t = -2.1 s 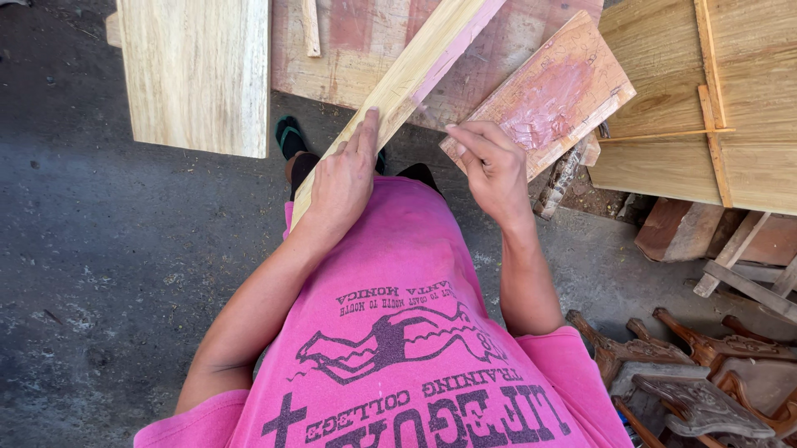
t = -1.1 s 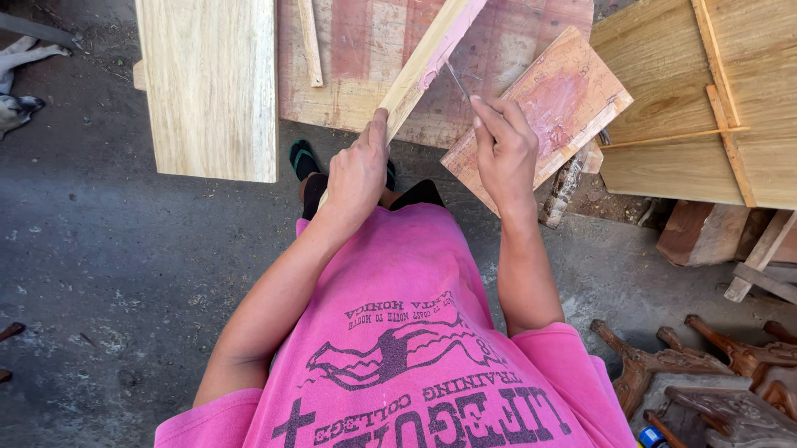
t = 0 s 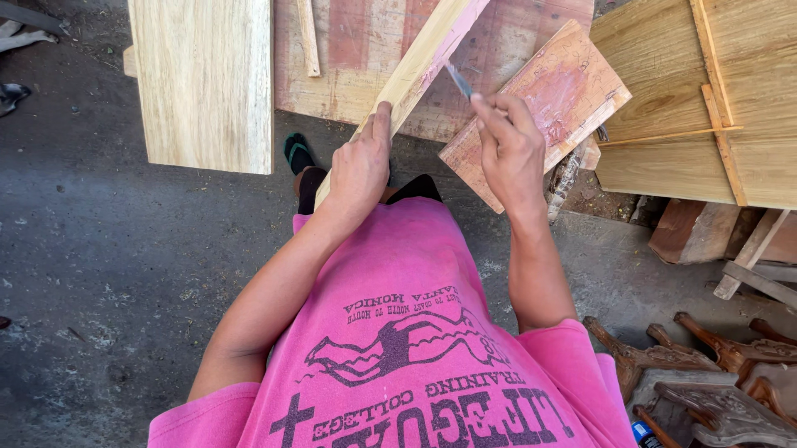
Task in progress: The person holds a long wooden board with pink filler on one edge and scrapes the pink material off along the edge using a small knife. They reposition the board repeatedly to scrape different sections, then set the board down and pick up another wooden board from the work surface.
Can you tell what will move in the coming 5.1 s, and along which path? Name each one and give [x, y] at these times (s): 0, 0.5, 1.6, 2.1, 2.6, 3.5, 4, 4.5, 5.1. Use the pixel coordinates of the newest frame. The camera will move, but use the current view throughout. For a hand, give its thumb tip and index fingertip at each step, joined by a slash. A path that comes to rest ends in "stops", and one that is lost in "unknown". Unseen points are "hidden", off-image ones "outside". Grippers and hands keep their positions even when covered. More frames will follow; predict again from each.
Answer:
long wooden board with pink filler on one edge: [412, 75] [413, 77] [384, 81] [402, 69] [419, 49] [423, 54] [420, 56] [424, 47] [434, 31]
small knife: [468, 92] [440, 119] [528, 162] [482, 143] [464, 29] [477, 35] [451, 77] [474, 87] [459, 49]
left hand: [378, 141]/[379, 100] [379, 143]/[378, 111] [331, 185]/[321, 152] [343, 181]/[332, 158] [349, 174]/[339, 148] [353, 181]/[343, 152] [353, 178]/[344, 149] stops
right hand: [481, 120]/[476, 95] [459, 143]/[444, 123] [528, 181]/[533, 164] [488, 157]/[487, 139] [468, 63]/[466, 35] [493, 63]/[485, 38] [471, 100]/[459, 80] [489, 113]/[479, 93] [476, 76]/[468, 54]

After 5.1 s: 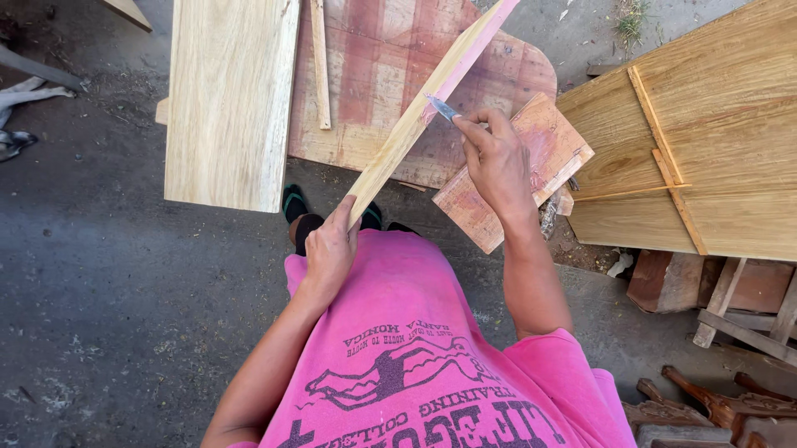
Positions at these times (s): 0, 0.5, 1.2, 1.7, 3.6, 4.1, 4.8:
long wooden board with pink filler on one edge: [428, 102] [426, 105] [435, 116] [436, 124] [431, 107] [419, 111] [418, 123]
small knife: [451, 116] [445, 112] [510, 78] [493, 92] [432, 142] [451, 148] [455, 133]
left hand: [357, 220]/[349, 195] [357, 223]/[350, 196] [370, 235]/[369, 205] [379, 235]/[377, 208] [347, 229]/[347, 203] [348, 230]/[346, 200] [355, 239]/[349, 206]
right hand: [465, 137]/[458, 120] [460, 131]/[448, 118] [535, 65]/[524, 75] [498, 90]/[507, 81] [442, 168]/[436, 155] [466, 177]/[463, 158] [468, 161]/[460, 140]

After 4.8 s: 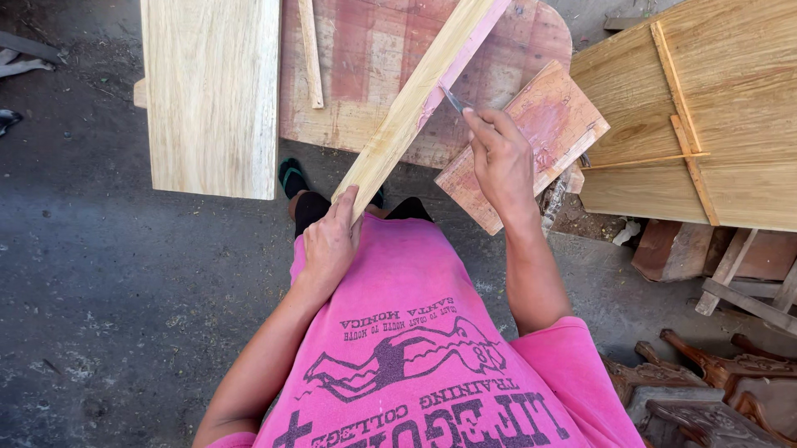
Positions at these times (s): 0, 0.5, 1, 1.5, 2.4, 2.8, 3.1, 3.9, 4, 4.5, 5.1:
long wooden board with pink filler on one edge: [421, 95] [412, 106] [412, 104] [410, 104] [411, 98] [414, 92] [421, 83] [422, 83] [421, 82] [417, 98] [406, 107]
small knife: [461, 107] [427, 145] [425, 163] [428, 128] [440, 122] [406, 168] [415, 180] [435, 127] [449, 111] [402, 180] [415, 153]
right hand: [474, 137]/[466, 114] [446, 170]/[432, 150] [432, 183]/[426, 165] [443, 152]/[432, 133] [449, 155]/[442, 134] [425, 188]/[413, 170] [428, 194]/[416, 180] [450, 140]/[437, 129] [457, 138]/[445, 120] [419, 194]/[408, 178] [429, 184]/[420, 162]

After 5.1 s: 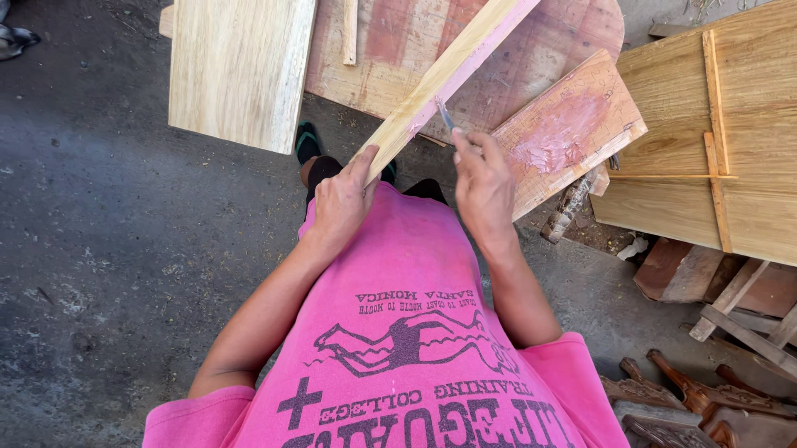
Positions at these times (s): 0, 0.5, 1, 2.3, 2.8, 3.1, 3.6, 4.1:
long wooden board with pink filler on one edge: [446, 75] [451, 67] [470, 35] [465, 43] [467, 47] [463, 41] [466, 43] [472, 29]
small knife: [450, 124] [429, 141] [483, 105] [489, 60] [496, 71] [507, 67] [508, 54] [497, 105]
left hand: [376, 177]/[372, 145] [373, 175]/[369, 141] [368, 163]/[366, 126] [366, 172]/[362, 136] [368, 175]/[363, 141] [363, 172]/[358, 135] [365, 175]/[363, 139] [375, 161]/[370, 125]
right hand: [459, 161]/[453, 135] [442, 174]/[429, 151] [486, 134]/[491, 108] [485, 93]/[490, 66] [501, 102]/[500, 76] [506, 103]/[510, 79] [513, 91]/[512, 62] [485, 116]/[490, 96]

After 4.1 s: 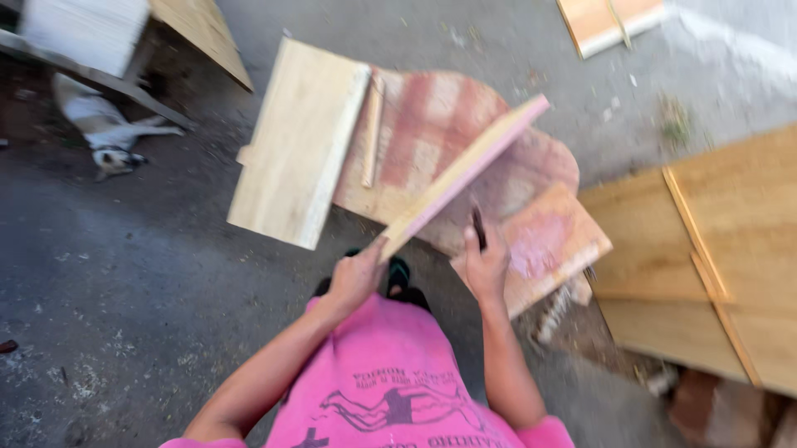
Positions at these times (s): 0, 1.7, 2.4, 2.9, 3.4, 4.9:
long wooden board with pink filler on one edge: [461, 172] [466, 166] [471, 171] [469, 172] [473, 170] [445, 183]
small knife: [478, 224] [413, 225] [421, 232] [418, 229] [429, 243] [524, 284]
right hand: [469, 231]/[473, 217] [394, 223]/[417, 232] [400, 230]/[425, 239] [399, 229]/[424, 238] [401, 236]/[423, 247] [527, 282]/[537, 267]

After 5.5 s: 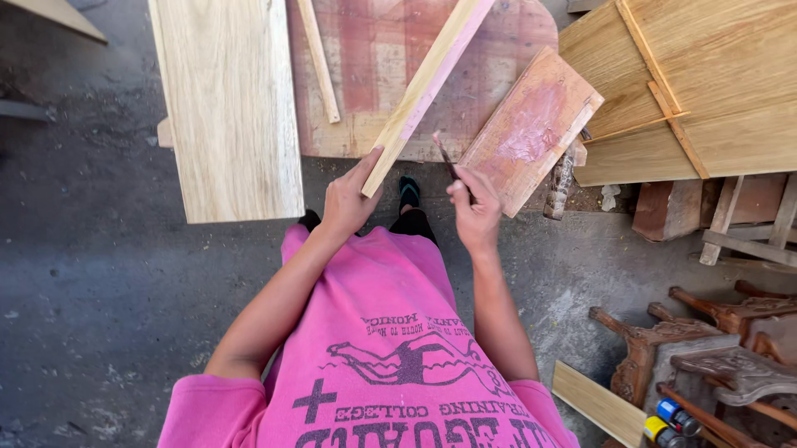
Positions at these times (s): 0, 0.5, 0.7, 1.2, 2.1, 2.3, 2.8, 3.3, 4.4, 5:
long wooden board with pink filler on one edge: [426, 85] [430, 78] [438, 76] [436, 72] [425, 94] [427, 91] [423, 95] [423, 98] [427, 99] [420, 101]
small knife: [450, 165] [436, 142] [451, 151] [447, 132] [440, 141] [448, 153] [431, 157] [426, 176] [420, 187] [430, 162]
right hand: [460, 182]/[458, 165] [442, 168]/[440, 148] [465, 176]/[458, 157] [461, 147]/[454, 132] [454, 166]/[448, 149] [458, 170]/[450, 152] [446, 174]/[437, 157] [434, 197]/[429, 180] [431, 208]/[425, 191] [449, 181]/[435, 163]

